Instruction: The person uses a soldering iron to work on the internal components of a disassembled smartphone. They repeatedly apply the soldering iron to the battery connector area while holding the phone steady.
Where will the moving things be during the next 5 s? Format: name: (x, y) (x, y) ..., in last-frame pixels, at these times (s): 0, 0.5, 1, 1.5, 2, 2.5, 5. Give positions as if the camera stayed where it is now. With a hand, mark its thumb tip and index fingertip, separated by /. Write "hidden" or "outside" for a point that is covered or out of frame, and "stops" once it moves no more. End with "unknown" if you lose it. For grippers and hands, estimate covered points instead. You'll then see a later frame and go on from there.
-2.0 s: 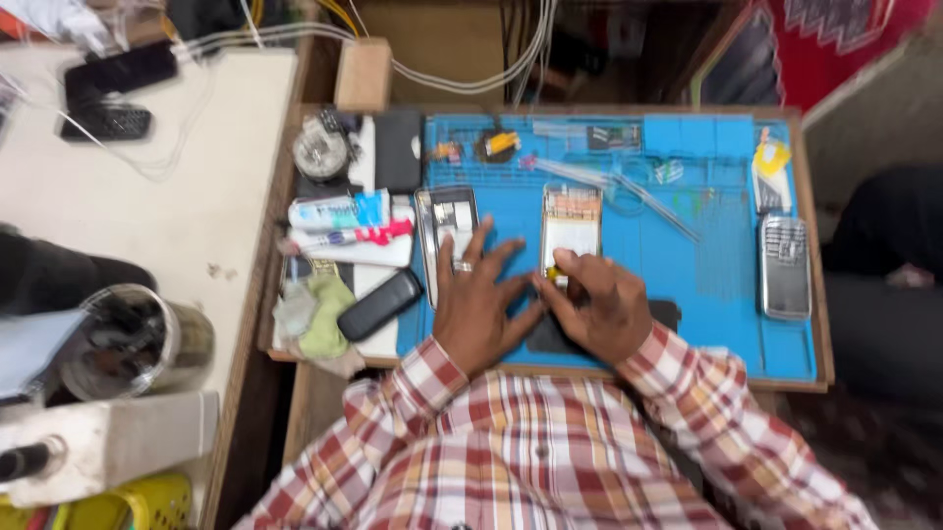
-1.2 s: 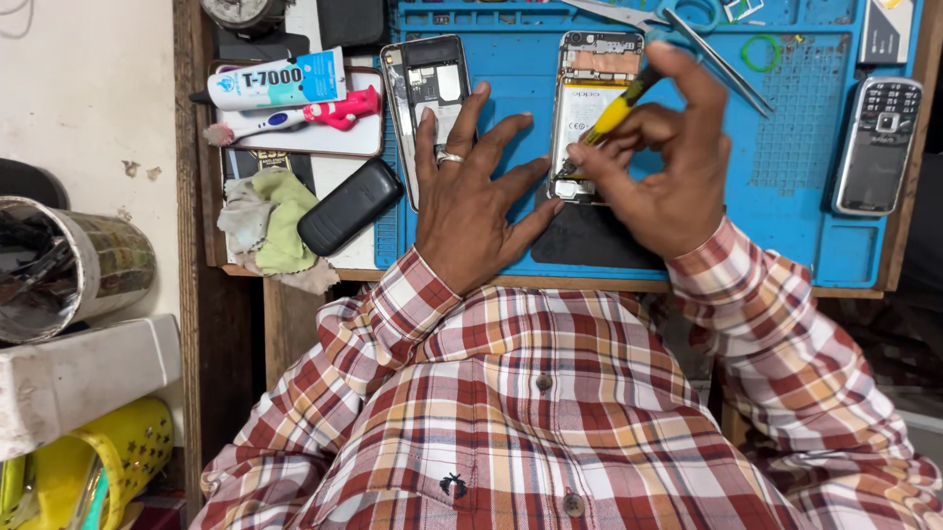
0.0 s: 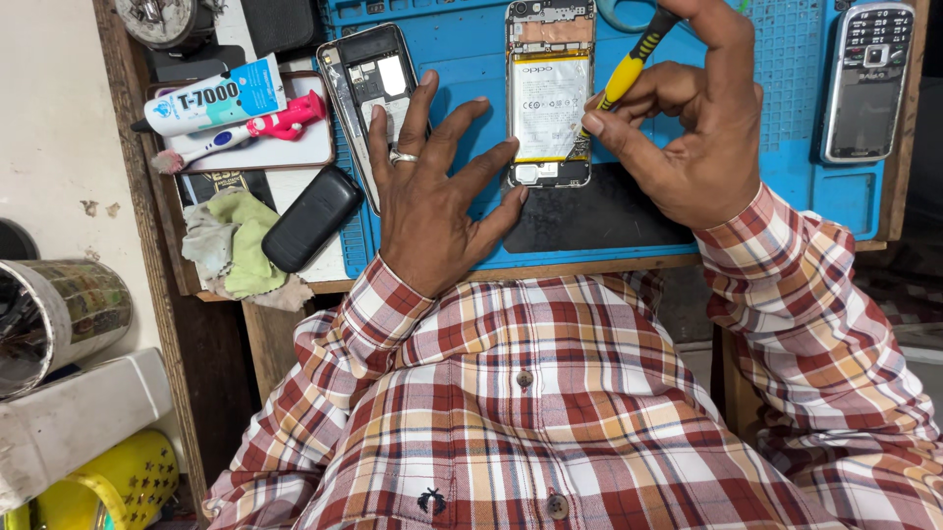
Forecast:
yellow and black precision screwdriver: (625, 75) (592, 121) (594, 109) (608, 113) (665, 75) (624, 90) (743, 107)
left hand: (524, 195)/(511, 158) (525, 193)/(512, 155) (525, 185)/(512, 148) (534, 182)/(521, 148) (540, 183)/(529, 148) (542, 185)/(531, 148) unknown
right hand: (596, 112)/(669, 16) (576, 150)/(623, 69) (584, 139)/(616, 56) (583, 142)/(640, 65) (597, 128)/(676, 27) (584, 129)/(671, 33) (690, 106)/(713, 86)

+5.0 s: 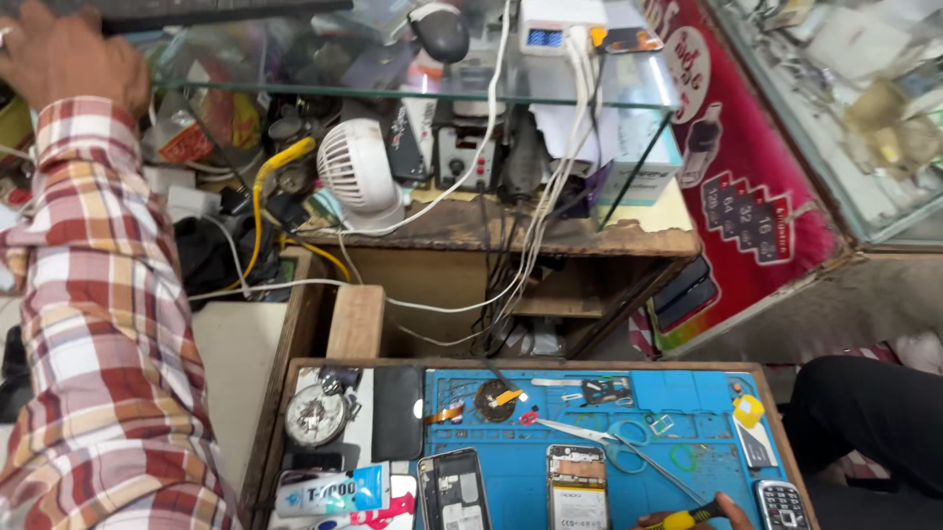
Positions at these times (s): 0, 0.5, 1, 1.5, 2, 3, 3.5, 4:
yellow and black precision screwdriver: (681, 520) (637, 506) (693, 486) (683, 482) (667, 469) (610, 517) (677, 519) outside
right hand: (642, 507)/(656, 501) (603, 517)/(671, 475) (650, 502)/(729, 462) (654, 511)/(715, 450) (645, 495)/(697, 426) outside/(633, 468) (649, 523)/(727, 500) outside/(696, 526)

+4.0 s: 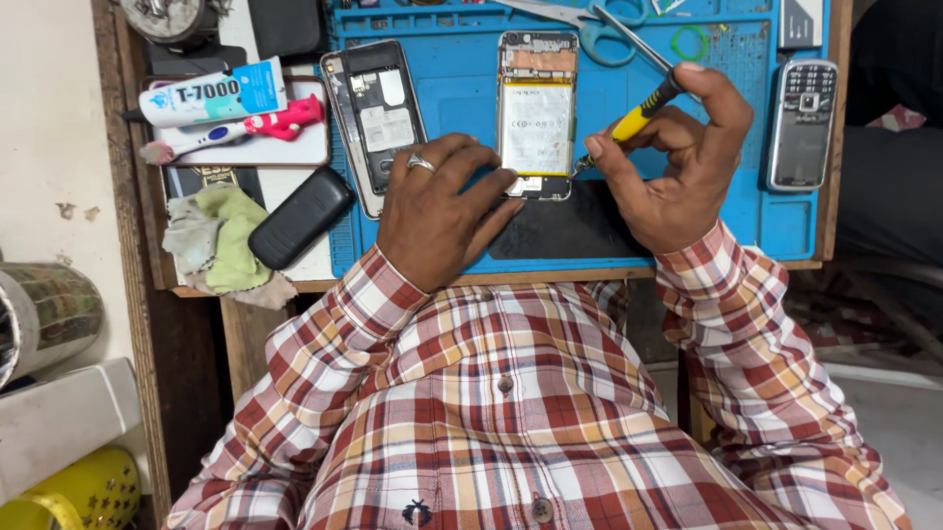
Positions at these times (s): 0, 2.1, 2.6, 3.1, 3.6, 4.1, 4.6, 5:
yellow and black precision screwdriver: (631, 124) (595, 139) (586, 131) (578, 126) (595, 136) (599, 139) (587, 131) (590, 132)
right hand: (597, 138)/(685, 81) (568, 172)/(626, 105) (557, 167)/(607, 103) (557, 156)/(605, 86) (574, 172)/(629, 102) (572, 170)/(633, 106) (564, 162)/(617, 96) (565, 159)/(617, 92)

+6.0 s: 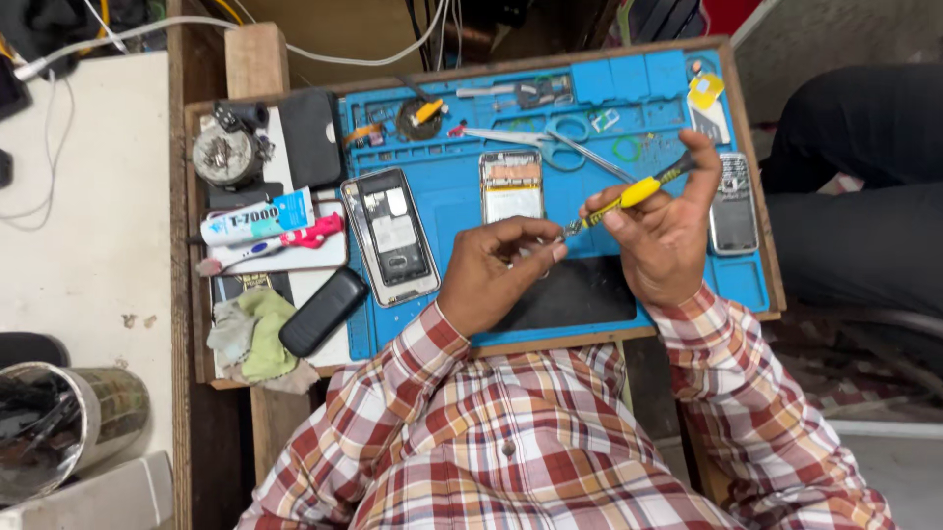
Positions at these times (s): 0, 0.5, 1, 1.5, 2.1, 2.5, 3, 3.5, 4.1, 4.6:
yellow and black precision screwdriver: (639, 191) (639, 195) (652, 238) (662, 246) (662, 248) (658, 243) (631, 254) (648, 261) (620, 280) (626, 213)
left hand: (560, 253)/(560, 234) (545, 257)/(550, 236) (516, 226)/(535, 230) (517, 230)/(534, 259) (524, 236)/(540, 266) (525, 237)/(538, 267) (523, 238)/(537, 266) (521, 235)/(534, 264) (521, 236)/(536, 263) (493, 257)/(494, 260)
right hand: (608, 212)/(679, 138) (610, 213)/(670, 145) (615, 240)/(670, 214) (622, 246)/(712, 222) (618, 248)/(714, 224) (612, 245)/(707, 216) (596, 250)/(703, 216) (604, 254)/(703, 234) (585, 273)/(668, 253) (608, 236)/(683, 180)

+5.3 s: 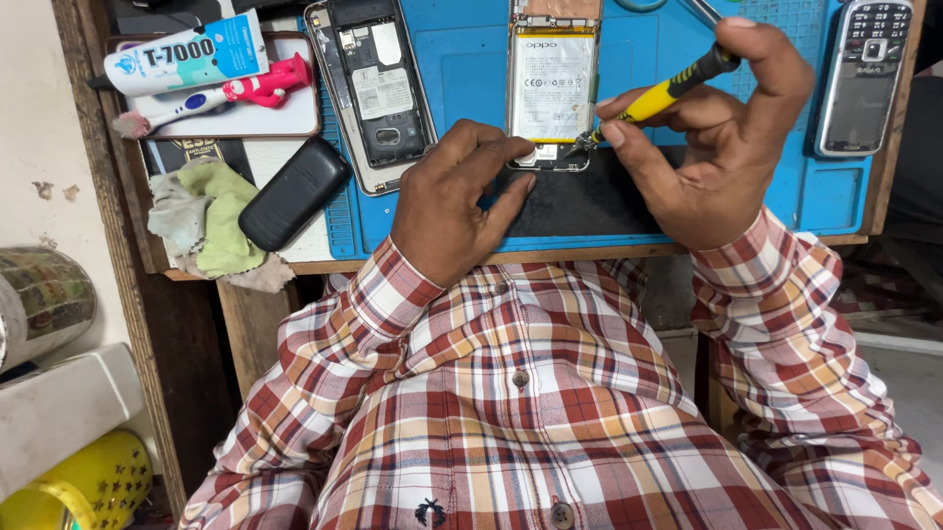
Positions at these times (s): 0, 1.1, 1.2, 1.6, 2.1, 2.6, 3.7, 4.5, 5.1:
yellow and black precision screwdriver: (651, 102) (675, 79) (677, 84) (690, 150) (702, 165) (706, 191) (693, 189) (728, 156) (712, 175)
left hand: (530, 183)/(529, 146) (559, 189)/(555, 173) (558, 188)/(554, 171) (552, 196)/(556, 178) (550, 202)/(555, 184) (551, 208)/(561, 186) (550, 203)/(560, 181) (546, 203)/(558, 183) (555, 211)/(564, 195)
right hand: (612, 125)/(722, 36) (638, 115)/(754, 15) (638, 121)/(764, 22) (645, 151)/(800, 93) (644, 168)/(802, 131) (642, 186)/(800, 178) (641, 186)/(790, 170) (659, 162)/(785, 136) (651, 172)/(807, 127)

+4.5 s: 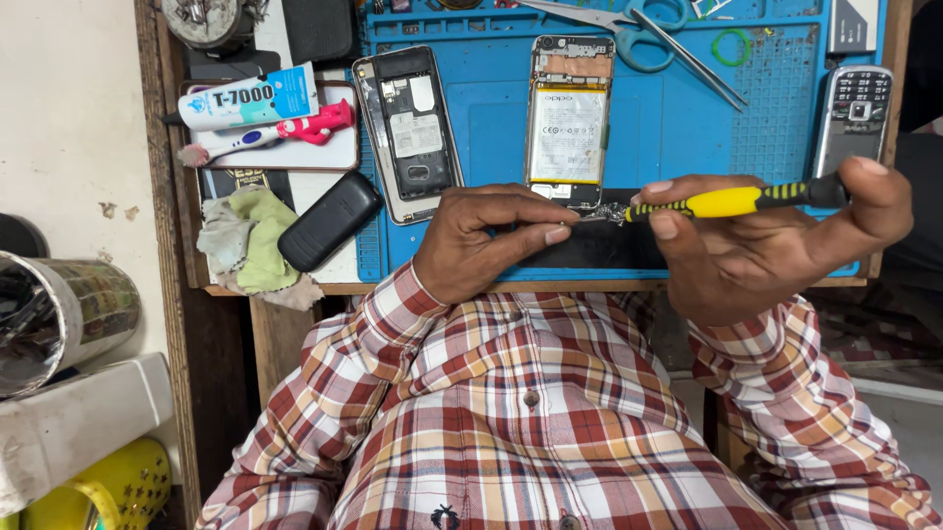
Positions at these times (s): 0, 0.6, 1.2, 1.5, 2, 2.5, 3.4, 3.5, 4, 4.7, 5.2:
yellow and black precision screwdriver: (722, 202) (706, 218) (698, 214) (686, 209) (650, 171) (684, 175) (649, 211) (651, 207) (653, 201) (675, 190) (662, 198)
left hand: (556, 238)/(568, 221) (564, 246)/(573, 232) (563, 245)/(573, 231) (573, 252)/(573, 223) (546, 224)/(538, 205) (554, 228)/(559, 212) stops
right hand: (660, 205)/(771, 186) (653, 213)/(785, 180) (650, 215)/(787, 177) (645, 208)/(792, 163) (621, 185)/(705, 128) (642, 195)/(656, 166) (615, 214)/(740, 177) (613, 215)/(737, 178) (613, 208)/(728, 171) (635, 200)/(730, 138) (625, 206)/(732, 144)

